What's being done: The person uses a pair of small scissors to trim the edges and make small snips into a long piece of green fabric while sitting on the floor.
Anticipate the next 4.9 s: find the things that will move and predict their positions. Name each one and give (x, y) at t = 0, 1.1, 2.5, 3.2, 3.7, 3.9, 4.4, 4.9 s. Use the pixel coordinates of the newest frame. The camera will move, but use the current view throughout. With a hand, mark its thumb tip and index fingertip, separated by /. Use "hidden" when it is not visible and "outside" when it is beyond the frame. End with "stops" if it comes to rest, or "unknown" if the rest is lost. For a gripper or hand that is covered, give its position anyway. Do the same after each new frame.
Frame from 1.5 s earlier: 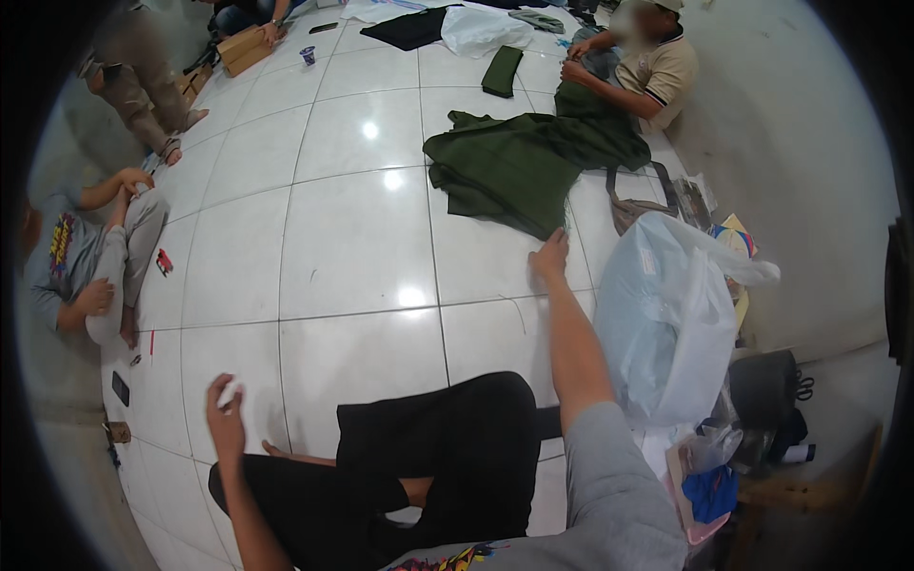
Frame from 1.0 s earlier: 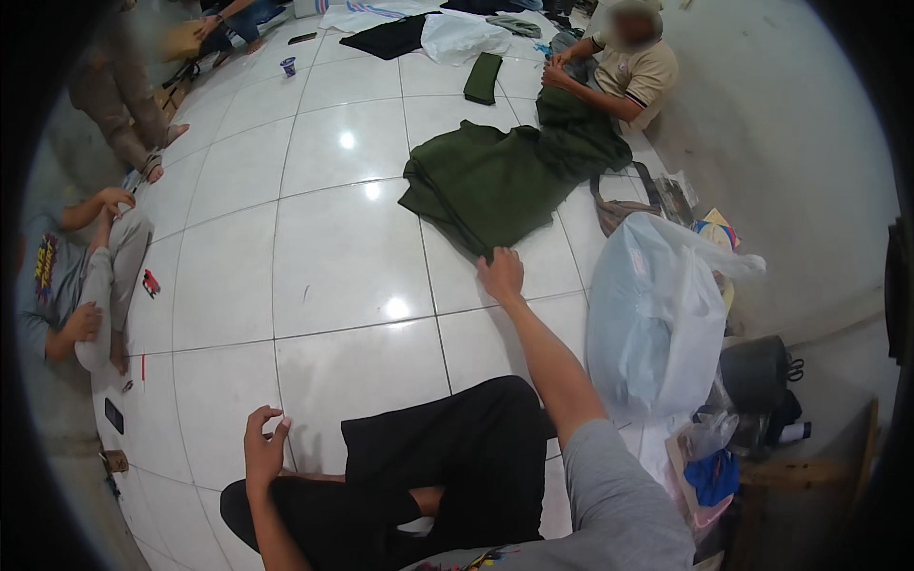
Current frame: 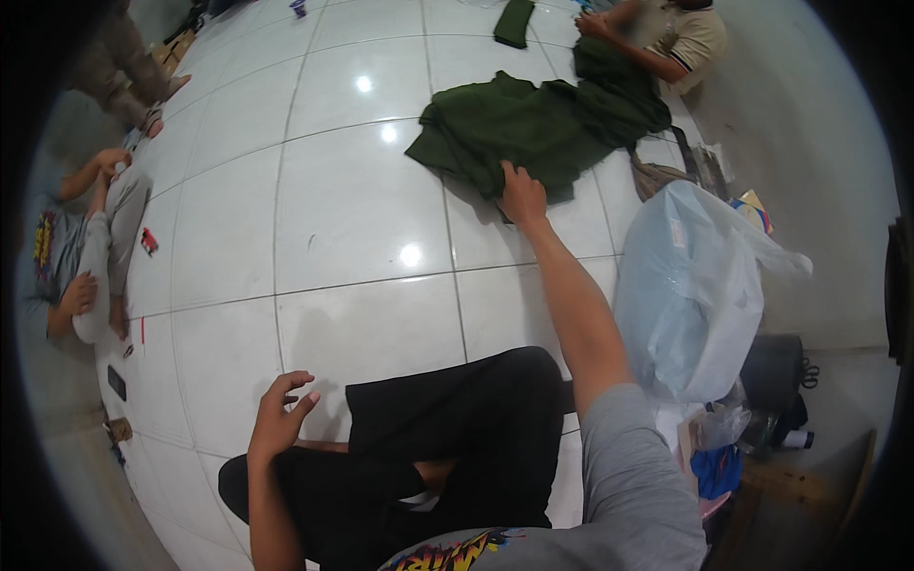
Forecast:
long green fabric: (523, 128) (545, 157) (485, 234) (462, 239) (459, 237) (465, 230) (430, 233) (404, 287)
left hand: (318, 393)/(312, 377) (516, 114)/(495, 106) (327, 322)/(297, 326) (284, 325)/(275, 328) (278, 327)/(276, 336) (249, 305)/(257, 319) (194, 274)/(192, 282) (233, 405)/(227, 399)
right hand: (500, 193)/(511, 161) (611, 201)/(598, 196) (483, 273)/(479, 237) (423, 282)/(433, 249) (415, 299)/(433, 262) (425, 292)/(434, 272) (418, 186)/(447, 179) (427, 319)/(427, 304)

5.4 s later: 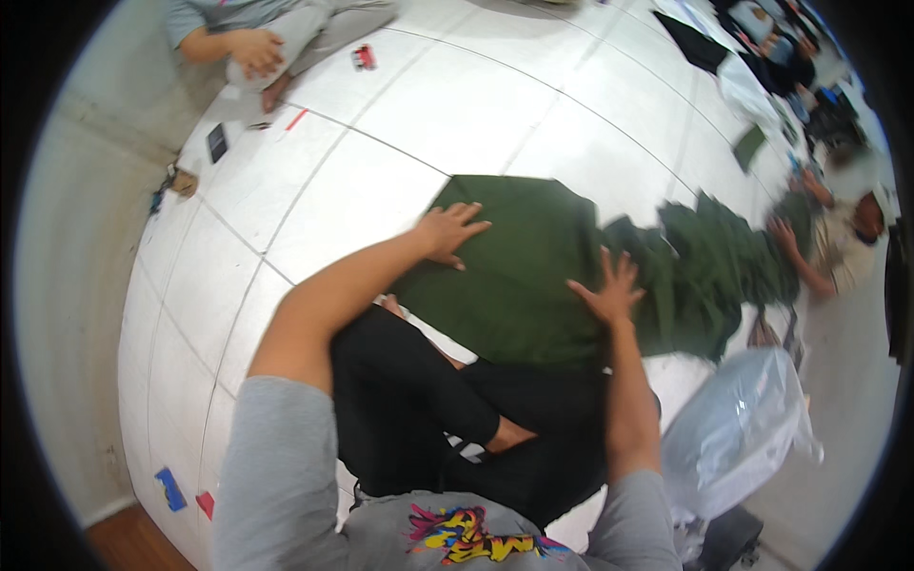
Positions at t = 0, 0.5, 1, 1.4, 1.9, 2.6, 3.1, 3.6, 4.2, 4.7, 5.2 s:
long green fabric: (607, 274) (619, 267) (619, 267) (619, 267) (619, 267) (619, 267) (623, 248) (629, 254) (635, 263) (628, 257) (636, 264)
small red-handled scissors: (258, 126) (258, 126) (263, 124) (269, 154) (285, 229) (592, 259) (644, 237) (526, 289) (609, 318) (616, 308) (574, 314)
left hand: (461, 265)/(490, 222) (446, 128)/(444, 126) (270, 142)/(264, 125) (269, 164)/(269, 161) (292, 228)/(288, 225) (537, 228)/(514, 225) (474, 239)/(459, 236) (475, 267)/(474, 262) (515, 291)/(523, 282) (531, 297)/(527, 282) (506, 291)/(509, 280)
right hand: (574, 286)/(611, 250) (514, 269)/(524, 238) (475, 258)/(483, 232) (493, 257)/(496, 226) (508, 262)/(514, 247) (575, 253)/(569, 252) (603, 256)/(637, 238) (507, 304)/(521, 294) (567, 297)/(581, 310) (574, 299)/(586, 312) (544, 306)/(553, 299)

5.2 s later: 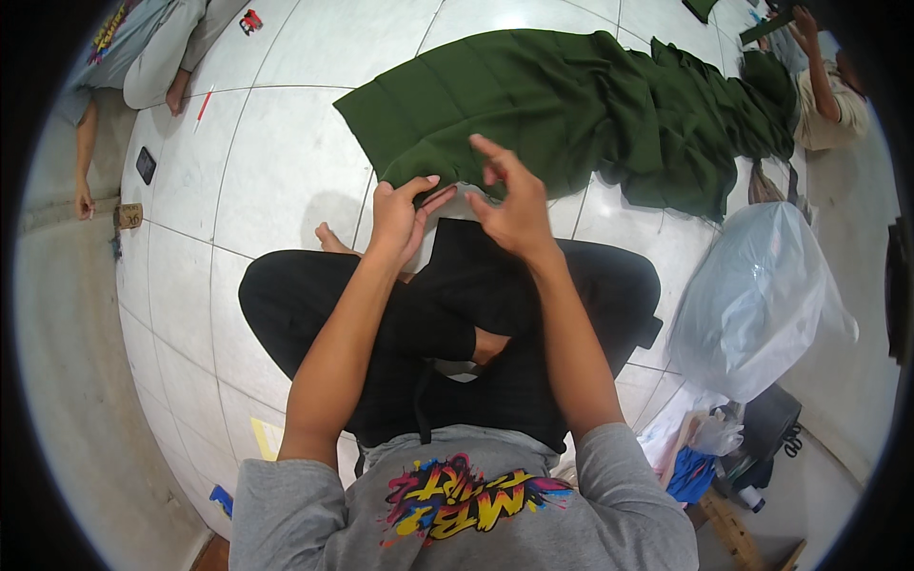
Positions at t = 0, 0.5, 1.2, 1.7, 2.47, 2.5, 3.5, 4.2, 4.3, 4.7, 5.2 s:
small red-handled scissors: (493, 171) (485, 200) (483, 202) (480, 200) (535, 178) (537, 179) (544, 180) (502, 198) (500, 202) (494, 200) (493, 199)
left hand: (431, 178)/(433, 166) (451, 190)/(455, 184) (462, 205)/(455, 182) (463, 204)/(455, 180) (443, 176)/(445, 164) (443, 176)/(445, 162) (476, 189)/(476, 174) (471, 189)/(470, 178) (469, 191)/(469, 182) (469, 192)/(472, 189) (469, 189)/(471, 190)
right hand: (479, 182)/(487, 171) (471, 211)/(487, 214) (485, 191)/(500, 211) (480, 190)/(495, 209) (499, 181)/(499, 166) (507, 177)/(503, 166) (511, 172)/(513, 180) (513, 187)/(489, 206) (504, 190)/(486, 207) (496, 193)/(485, 206) (495, 193)/(485, 204)

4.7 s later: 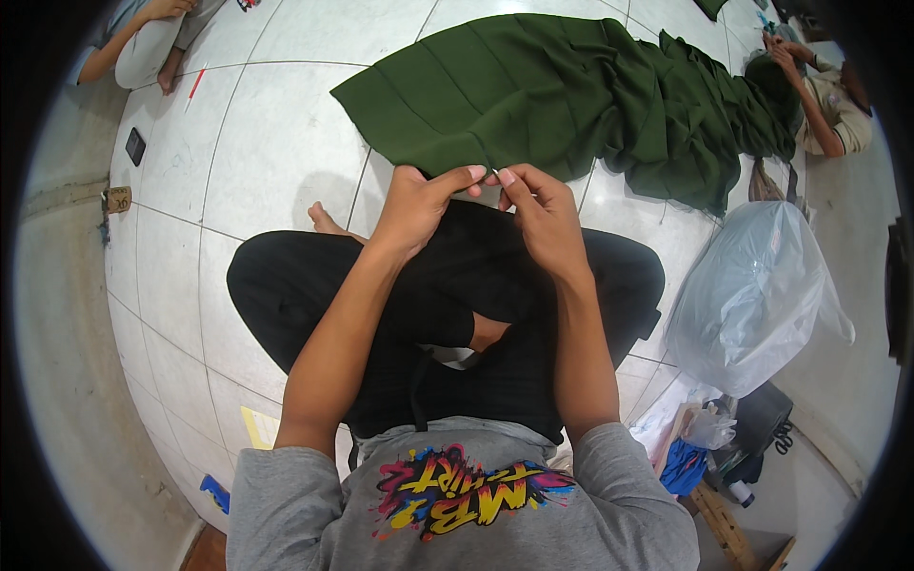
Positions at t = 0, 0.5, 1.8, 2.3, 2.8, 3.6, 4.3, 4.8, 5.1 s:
long green fabric: (583, 94) (585, 95) (586, 96) (592, 91) (623, 97) (612, 103) stops
small red-handled scissors: (501, 181) (500, 180) (535, 172) (496, 198) (523, 152) (556, 159) (520, 180) (527, 176) (519, 177)
left hand: (477, 171)/(479, 169) (476, 168)/(478, 170) (463, 162)/(466, 154) (369, 76)/(354, 71) (444, 57)/(443, 52) (493, 151)/(498, 149) (480, 149)/(485, 146) stops
right hand: (505, 174)/(492, 187) (504, 174)/(491, 185) (496, 176)/(520, 184) (477, 219)/(499, 217) (493, 149)/(503, 160) (530, 148)/(522, 161) (525, 159)/(506, 174) (527, 154)/(512, 166) (521, 159)/(505, 176)

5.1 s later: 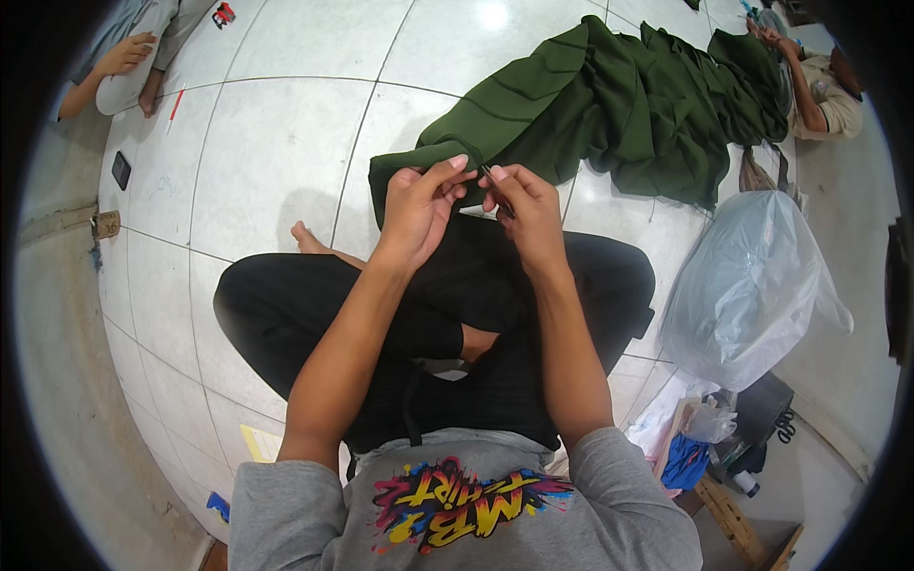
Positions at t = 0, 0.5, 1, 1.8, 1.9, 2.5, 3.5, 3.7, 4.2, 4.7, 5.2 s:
long green fabric: (588, 100) (587, 102) (597, 102) (580, 112) (580, 112) (594, 122) (580, 111) stops
small red-handled scissors: (497, 187) (491, 182) (511, 139) (487, 165) (485, 164) (474, 223) (506, 210) (507, 201) stops
left hand: (455, 160)/(461, 157) (458, 162)/(465, 158) (444, 145)/(448, 146) (381, 153)/(356, 153) (383, 149)/(361, 147) (402, 148)/(410, 141) (463, 196)/(454, 189) (460, 193)/(449, 187) stops
right hand: (497, 168)/(483, 186) (491, 167)/(480, 186) (492, 123)/(486, 134) (487, 171)/(488, 164) (487, 163)/(487, 161) (462, 173)/(458, 190) (483, 177)/(488, 195) (472, 193)/(486, 193) (474, 199)/(484, 189) stops

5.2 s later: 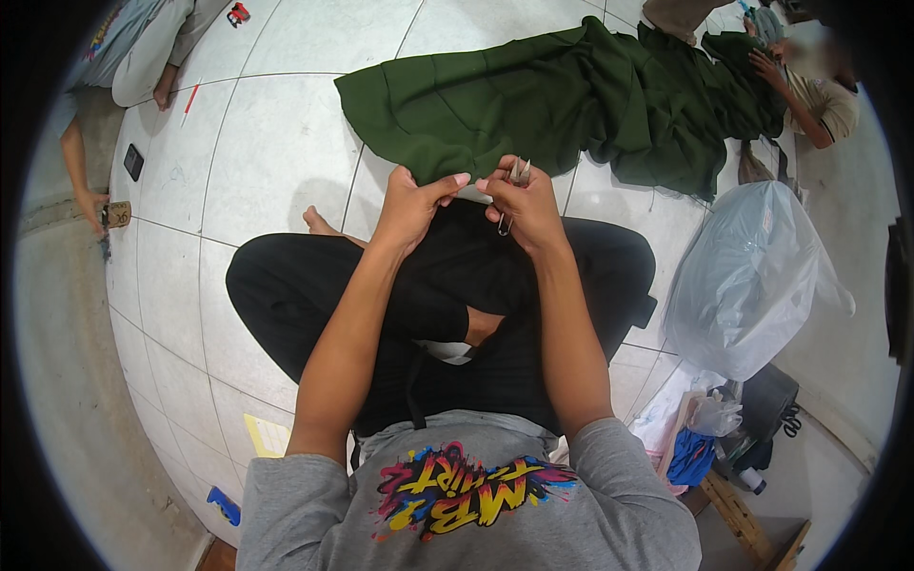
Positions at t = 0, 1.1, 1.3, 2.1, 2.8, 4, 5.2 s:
small red-handled scissors: (516, 183) (544, 247) (603, 303) (584, 316) (551, 283) hidden hidden
left hand: (467, 177)/(456, 167) (453, 144)/(418, 103) (447, 142)/(413, 99) unknown
right hand: (482, 182)/(494, 171) (529, 247)/(535, 259) (582, 299)/(587, 317) (558, 306)/(569, 302) (518, 280)/(506, 288) (651, 218)/(649, 204) (662, 209)/(674, 178)

